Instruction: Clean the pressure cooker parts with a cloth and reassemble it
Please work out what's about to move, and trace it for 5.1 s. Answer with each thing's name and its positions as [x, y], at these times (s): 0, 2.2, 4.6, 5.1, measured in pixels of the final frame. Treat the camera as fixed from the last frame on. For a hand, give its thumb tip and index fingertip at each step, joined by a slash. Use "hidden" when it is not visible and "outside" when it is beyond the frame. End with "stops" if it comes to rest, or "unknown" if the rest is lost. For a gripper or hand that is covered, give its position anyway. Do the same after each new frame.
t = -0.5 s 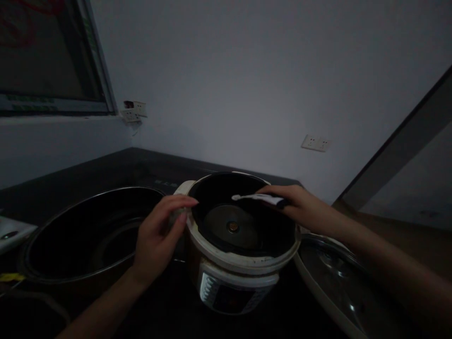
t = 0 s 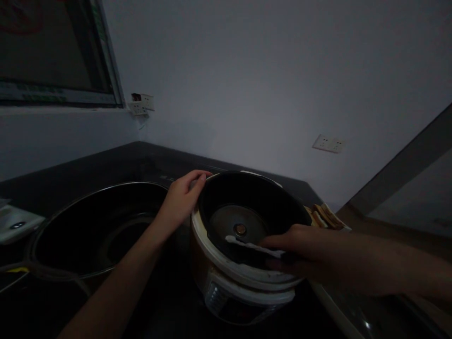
black and grey cloth: [253, 250] [269, 253] [246, 197] [279, 200]
right hand: [268, 268]/[256, 268] [265, 258]/[273, 259] [252, 206]/[243, 210] [283, 217]/[276, 218]

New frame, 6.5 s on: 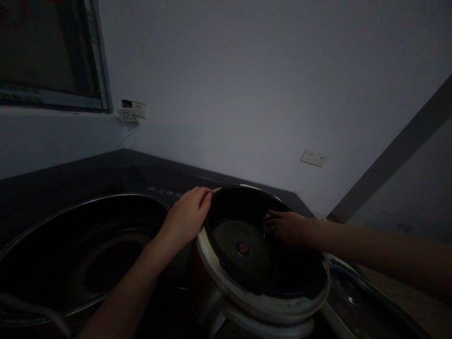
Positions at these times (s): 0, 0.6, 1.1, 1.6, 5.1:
black and grey cloth: [270, 226] [240, 209] [293, 274] [221, 235] [233, 246]
left hand: [210, 194]/[215, 199] [210, 194]/[215, 198] [211, 194]/[215, 197] [207, 193]/[214, 195] [201, 198]/[211, 196]
right hand: [275, 238]/[268, 240] [249, 222]/[236, 225] [267, 284]/[276, 290] [210, 213]/[193, 215] [214, 221]/[212, 230]

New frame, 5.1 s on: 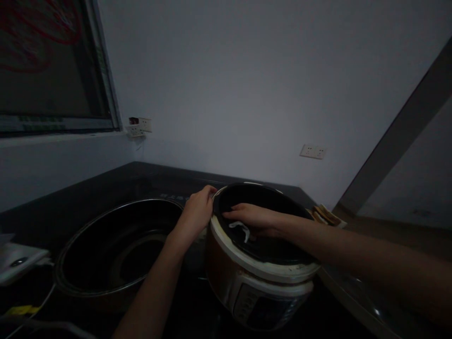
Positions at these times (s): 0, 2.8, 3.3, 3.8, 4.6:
black and grey cloth: [242, 231] hidden [244, 237] [255, 180] [245, 222]

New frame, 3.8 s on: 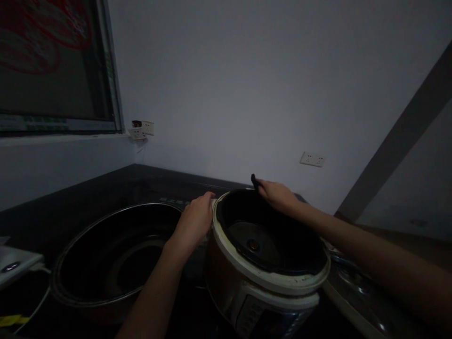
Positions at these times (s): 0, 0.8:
black and grey cloth: [258, 187] [247, 230]
right hand: [259, 188]/[256, 181] [249, 231]/[246, 228]

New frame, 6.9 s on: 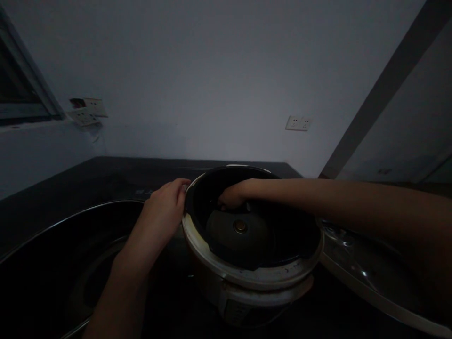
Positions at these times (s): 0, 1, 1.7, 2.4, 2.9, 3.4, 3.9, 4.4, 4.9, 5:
black and grey cloth: [230, 206] [241, 229] [239, 216] [329, 274] [163, 151] [188, 194] [188, 195] [194, 183] [210, 164] [211, 164]
right hand: [224, 212]/[224, 211] [230, 224]/[233, 222] [232, 213]/[241, 220] [394, 255]/[344, 221] [291, 219]/[272, 210] [266, 237]/[254, 235] [257, 256]/[266, 260] [258, 257]/[267, 261] stops

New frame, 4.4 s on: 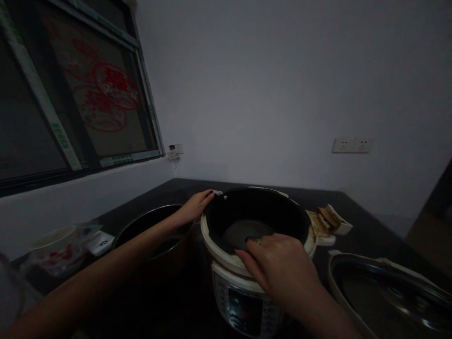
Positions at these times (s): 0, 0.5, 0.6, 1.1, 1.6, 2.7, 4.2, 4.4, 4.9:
black and grey cloth: [216, 196] [231, 185] [233, 184] [275, 189] [277, 191] [246, 185] [205, 208] [202, 224] [237, 278]
left hand: [216, 194]/[220, 193] [237, 191]/[238, 187] [237, 191]/[239, 188] [281, 193]/[279, 198] [275, 194]/[286, 195] [243, 190]/[253, 189] [197, 218]/[207, 199] [199, 239]/[208, 214] [224, 289]/[249, 270]
right hand: [239, 249]/[251, 260] [240, 251]/[250, 261] [240, 251]/[250, 261] [239, 253]/[246, 260] [236, 254]/[247, 259] [241, 250]/[248, 260] [331, 247]/[324, 227] [333, 234]/[328, 213] [340, 231]/[334, 220]

